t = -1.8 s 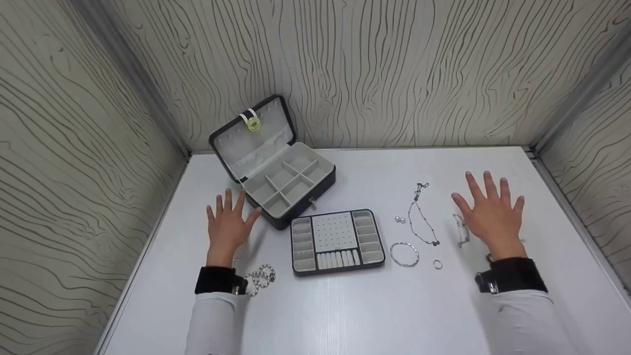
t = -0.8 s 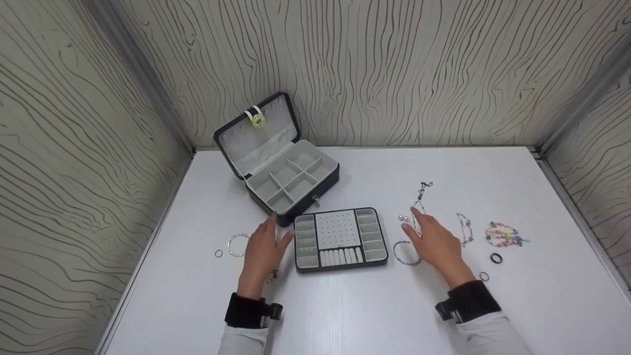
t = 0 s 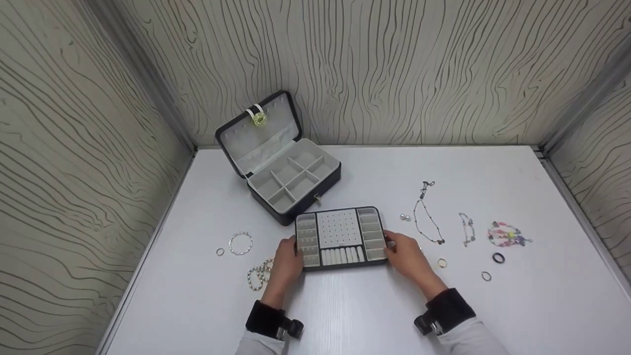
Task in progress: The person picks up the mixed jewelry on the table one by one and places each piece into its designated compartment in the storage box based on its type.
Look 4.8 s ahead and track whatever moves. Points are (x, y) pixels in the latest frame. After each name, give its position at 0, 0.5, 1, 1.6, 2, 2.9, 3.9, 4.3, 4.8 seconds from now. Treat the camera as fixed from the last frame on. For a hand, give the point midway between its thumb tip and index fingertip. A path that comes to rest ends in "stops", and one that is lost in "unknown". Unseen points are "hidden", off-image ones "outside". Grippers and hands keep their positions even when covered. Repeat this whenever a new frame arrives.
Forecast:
grey jewelry tray insert: (341, 237) (348, 238) (354, 236) stops
pearl stud earring: (407, 217) (407, 217) (407, 217) (407, 217) (411, 218) (386, 227) (363, 231) stops
left hand: (307, 250) (313, 248) (317, 246) stops
right hand: (393, 248) (399, 250) (409, 245) (415, 223) (417, 227) (394, 233) (370, 239) stops

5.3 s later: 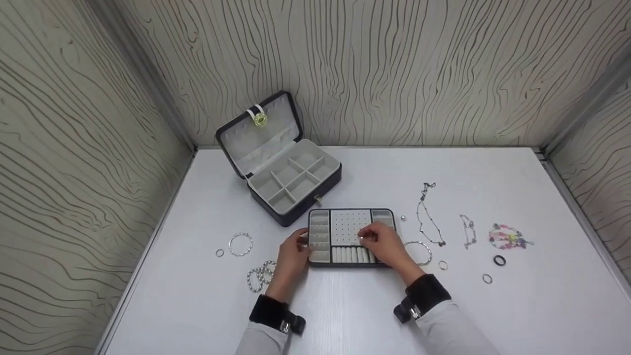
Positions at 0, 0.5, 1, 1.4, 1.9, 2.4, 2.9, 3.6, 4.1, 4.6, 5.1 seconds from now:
pearl stud earring: (403, 218) (403, 218) (403, 218) (402, 216) (400, 218) (401, 212) (377, 226) (371, 234) (369, 233) stops
right hand: (368, 247) (379, 239) (409, 226) (406, 224) (405, 230) (405, 222) (382, 235) (377, 241) stops

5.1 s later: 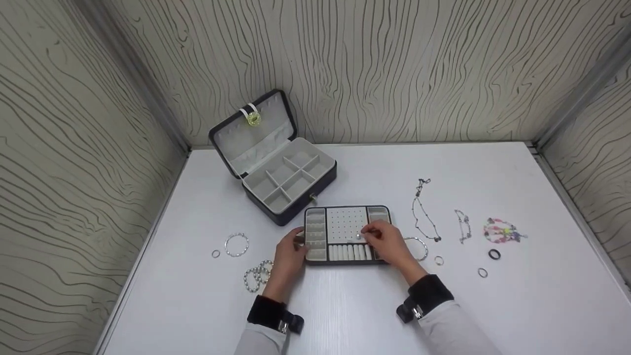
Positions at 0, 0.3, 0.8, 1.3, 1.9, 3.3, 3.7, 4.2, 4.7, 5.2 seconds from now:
thick black ring: (494, 253) (494, 253) (494, 253) (494, 253) (494, 253) (496, 254) (493, 252) (462, 238) (428, 238) (404, 239)
right hand: (371, 242) (371, 240) (404, 241) (482, 239) (497, 257) (502, 260) (498, 257) (472, 243) (440, 242) (413, 243)

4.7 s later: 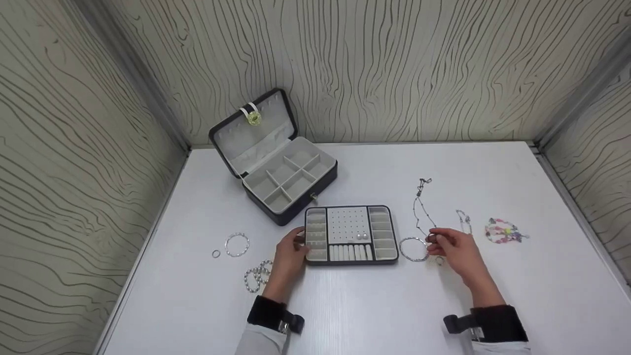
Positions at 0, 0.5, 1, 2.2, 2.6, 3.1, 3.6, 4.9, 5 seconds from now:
thick black ring: (430, 239) (405, 239) (376, 247) (367, 248) stops
right hand: (441, 242) (414, 244) (383, 252) (372, 259) (372, 259) (372, 261) (378, 262) (448, 274) (447, 274)

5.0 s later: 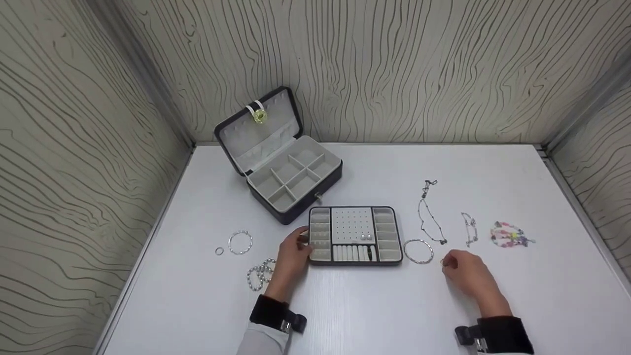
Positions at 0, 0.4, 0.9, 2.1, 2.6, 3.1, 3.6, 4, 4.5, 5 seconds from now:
small gold ring: (445, 263) (444, 262) (446, 251) (382, 245) (368, 251) stops
right hand: (452, 277) (452, 277) (453, 264) (388, 255) (374, 260) (371, 258) (371, 257) (370, 260) (372, 260) (402, 263)

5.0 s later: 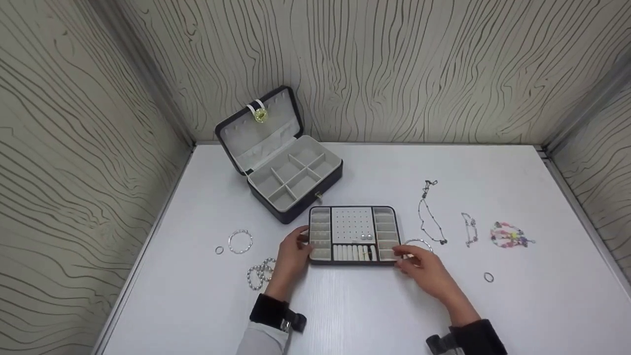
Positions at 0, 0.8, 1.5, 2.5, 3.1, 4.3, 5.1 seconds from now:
thin bronze ring: (488, 277) (488, 277) (485, 276) hidden hidden (410, 251) (362, 250)
right hand: (402, 263) (490, 282) (490, 285) (491, 285) (491, 287) (419, 257) (371, 257)

